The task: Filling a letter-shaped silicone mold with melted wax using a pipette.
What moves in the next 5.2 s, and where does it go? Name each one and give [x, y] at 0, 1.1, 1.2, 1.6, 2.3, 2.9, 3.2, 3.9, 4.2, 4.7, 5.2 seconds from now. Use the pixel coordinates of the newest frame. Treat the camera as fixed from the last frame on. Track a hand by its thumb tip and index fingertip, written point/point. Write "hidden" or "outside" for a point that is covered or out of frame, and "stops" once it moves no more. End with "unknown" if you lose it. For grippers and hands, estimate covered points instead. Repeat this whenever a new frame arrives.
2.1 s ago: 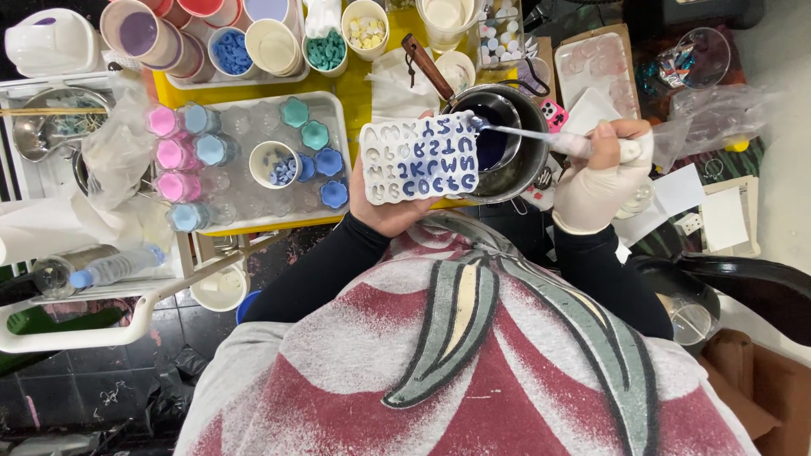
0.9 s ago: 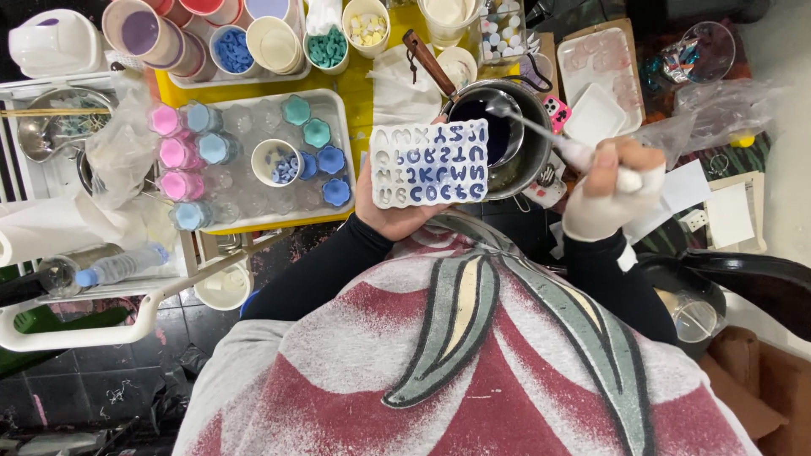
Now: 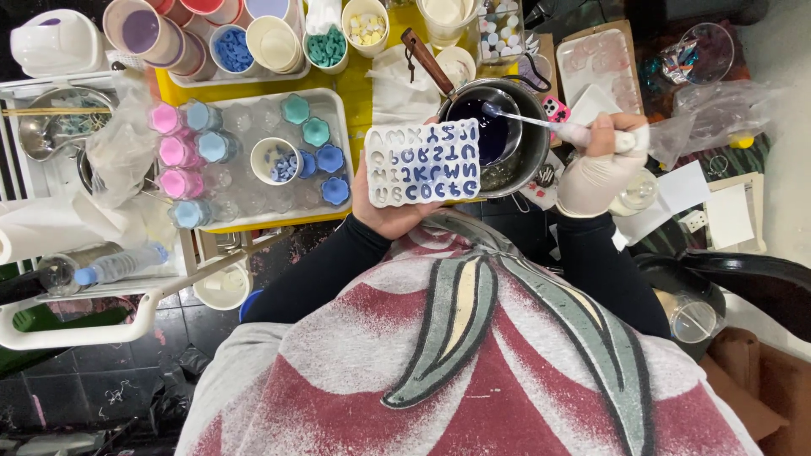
long spoon with white wrapped handle: [558, 128] [532, 159] [560, 139] [521, 134] [557, 129] [488, 166] [496, 155] [559, 138] [527, 135] [553, 127] [520, 152]
left hand: [364, 134]/[434, 122] [374, 135]/[439, 124] [367, 137]/[437, 124] [365, 135]/[436, 124] [367, 136]/[433, 124] [383, 129]/[448, 120] [382, 132]/[446, 123] [373, 132]/[442, 124] [369, 130]/[439, 123] [364, 132]/[435, 123] [384, 134]/[451, 126]
right hand: [604, 117]/[604, 126] [559, 167]/[570, 175] [602, 146]/[609, 155] [549, 126]/[552, 132] [611, 117]/[611, 127] [530, 153]/[534, 161] [535, 152]/[540, 158] [594, 142]/[601, 150] [550, 128]/[555, 137] [596, 114]/[598, 123] [581, 132]/[581, 141]

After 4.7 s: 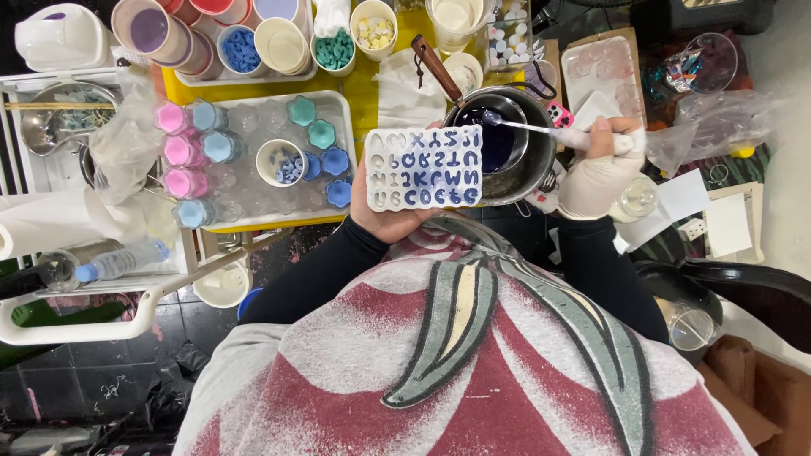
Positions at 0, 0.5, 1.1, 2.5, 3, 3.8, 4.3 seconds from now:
white silicone alphabet mold: [423, 167] [439, 171] [439, 175] [429, 173] [442, 170] [439, 171] [433, 170]
long spoon with white wrapped handle: [558, 133] [525, 157] [495, 176] [557, 134] [546, 151] [475, 200] [579, 151]
left hand: [370, 133]/[440, 126] [390, 136]/[457, 130] [389, 136]/[454, 133] [376, 135]/[449, 131] [386, 132]/[457, 127] [389, 131]/[460, 127] [374, 135]/[451, 128]
right hand: [601, 121]/[602, 130] [586, 138]/[586, 148] [516, 181]/[531, 193] [599, 121]/[599, 129] [605, 134]/[607, 140] [495, 198]/[511, 205] [627, 159]/[629, 168]

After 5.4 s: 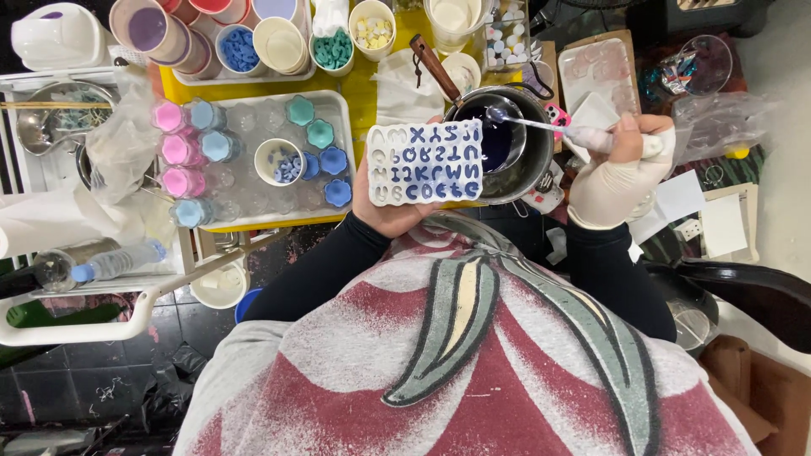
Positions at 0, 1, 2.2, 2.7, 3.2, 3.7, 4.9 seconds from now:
white silicone alphabet mold: [424, 162] [437, 151] [433, 151] [407, 153] [404, 152] [425, 141] [433, 145]
long spoon with white wrapped handle: [570, 132] [482, 196] [550, 173] [526, 144] [548, 137] [529, 149] [489, 187]
left hand: [372, 130]/[439, 121] [383, 116]/[453, 108] [374, 117]/[449, 105] [348, 127]/[419, 110] [347, 129]/[411, 110] [369, 114]/[436, 97] [378, 115]/[447, 101]
right hand: [629, 122]/[626, 128] [512, 195]/[524, 205] [577, 190]/[587, 197] [548, 142]/[554, 148] [596, 131]/[595, 140] [585, 129]/[589, 141] [519, 186]/[533, 194]

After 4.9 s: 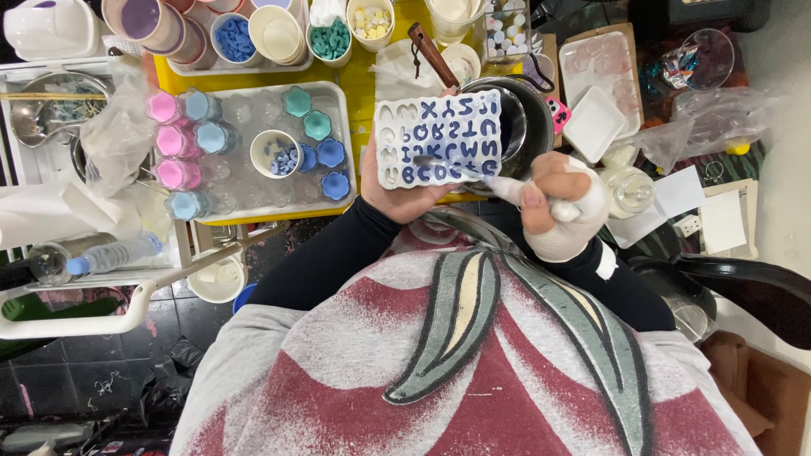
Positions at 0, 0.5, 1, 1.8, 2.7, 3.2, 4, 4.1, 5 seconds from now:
white silicone alphabet mold: [437, 139] [437, 144] [443, 152] [441, 161] [439, 163] [437, 159] stops
long spoon with white wrapped handle: [494, 182] [533, 168] [515, 139] [513, 123] [505, 126] [515, 148] [514, 145] [513, 146] [505, 159]
left hand: [381, 108]/[452, 94] [382, 107]/[455, 97] [382, 114]/[461, 105] [379, 119]/[461, 112] [379, 122]/[459, 115] [377, 121]/[454, 111] [373, 125]/[445, 109] stops
right hand: [525, 182]/[540, 191] [575, 188]/[578, 172] [535, 151]/[545, 142] [541, 124]/[542, 116] [529, 125]/[534, 120] [547, 146]/[551, 142] [556, 139]/[551, 133] [551, 141]/[551, 135] [536, 154]/[540, 150]

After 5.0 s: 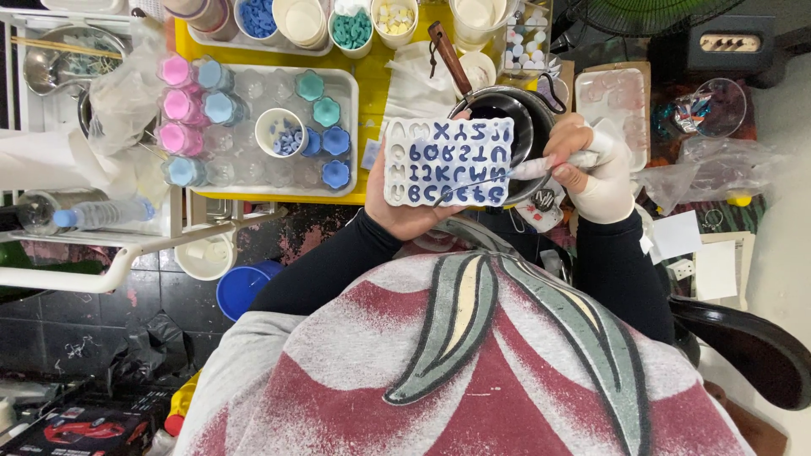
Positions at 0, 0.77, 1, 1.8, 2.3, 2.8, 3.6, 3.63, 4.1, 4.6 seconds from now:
long spoon with white wrapped handle: [520, 174] [541, 161] [540, 166] [523, 159] [512, 131] [519, 151] [533, 147] [532, 144] [535, 167] [507, 132]
left hand: [391, 122]/[467, 115] [401, 116]/[477, 118] [409, 115]/[486, 121] [404, 112]/[480, 115] stops
right hand: [551, 172]/[555, 169] [580, 162]/[577, 161] [574, 167]/[573, 168] [555, 163]/[558, 161] [549, 140]/[552, 136] [553, 158]/[554, 157] [566, 151]/[567, 151] [564, 148]/[566, 147] [580, 171]/[576, 169] [542, 137]/[546, 134]

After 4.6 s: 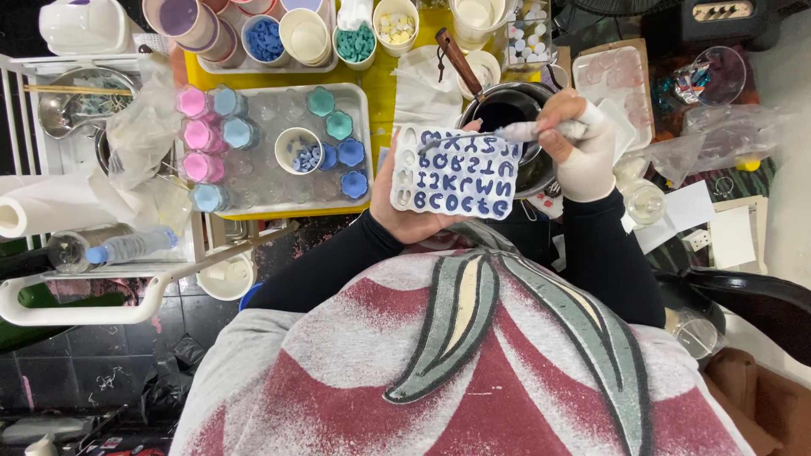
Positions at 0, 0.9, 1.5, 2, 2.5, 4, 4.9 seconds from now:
white silicone alphabet mold: [456, 172] [457, 173] [446, 167] [436, 167] [419, 152] [477, 143] [451, 153]
long spoon with white wrapped handle: [504, 133] [509, 127] [581, 132] [548, 138] [586, 142] [517, 171] [595, 158]
left hand: [397, 123]/[478, 125] [397, 123]/[480, 128] [386, 123]/[467, 119] [374, 128]/[456, 120] [357, 119]/[434, 103] [415, 102]/[493, 98] [391, 111]/[472, 104]
right hand: [541, 136]/[545, 132] [551, 128]/[550, 125] [622, 130]/[623, 134] [584, 126]/[579, 132] [631, 132]/[630, 137] [551, 154]/[556, 161] [633, 155]/[637, 162]

